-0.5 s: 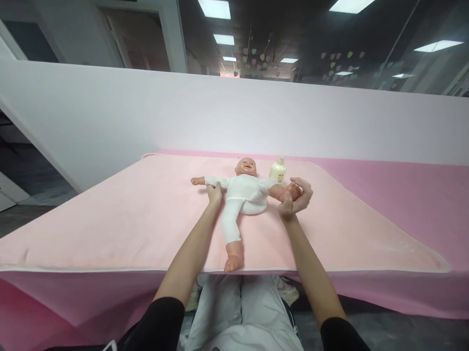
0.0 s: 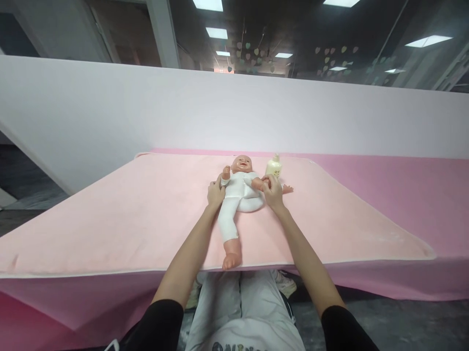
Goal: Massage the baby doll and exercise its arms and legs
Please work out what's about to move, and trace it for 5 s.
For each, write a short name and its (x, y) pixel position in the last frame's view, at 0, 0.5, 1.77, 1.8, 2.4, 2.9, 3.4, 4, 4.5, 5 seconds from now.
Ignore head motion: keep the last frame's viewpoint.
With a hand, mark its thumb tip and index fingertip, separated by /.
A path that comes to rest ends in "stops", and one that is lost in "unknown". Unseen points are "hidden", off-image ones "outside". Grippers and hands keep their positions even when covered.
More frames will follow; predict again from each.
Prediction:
left hand: (223, 187)/(222, 175) (223, 185)/(219, 183) (197, 181)/(194, 181) (197, 180)/(193, 182) (195, 182)/(194, 181) (196, 181)/(195, 185) (195, 183)/(195, 185) (197, 182)/(196, 185) (193, 183)/(196, 184) (200, 183)/(196, 186)
right hand: (266, 183)/(263, 183) (288, 218)/(287, 221) unknown

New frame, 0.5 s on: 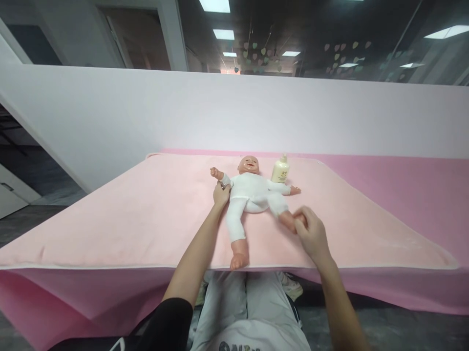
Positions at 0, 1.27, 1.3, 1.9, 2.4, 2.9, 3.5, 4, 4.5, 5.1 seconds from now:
left hand: (229, 185)/(226, 182) (204, 180)/(201, 181) (204, 180)/(200, 181) (202, 181)/(201, 180) (203, 181)/(202, 184) (202, 182)/(202, 184) (204, 181)/(203, 184) (201, 182)/(203, 183) (207, 182)/(204, 186) (202, 183)/(203, 185)

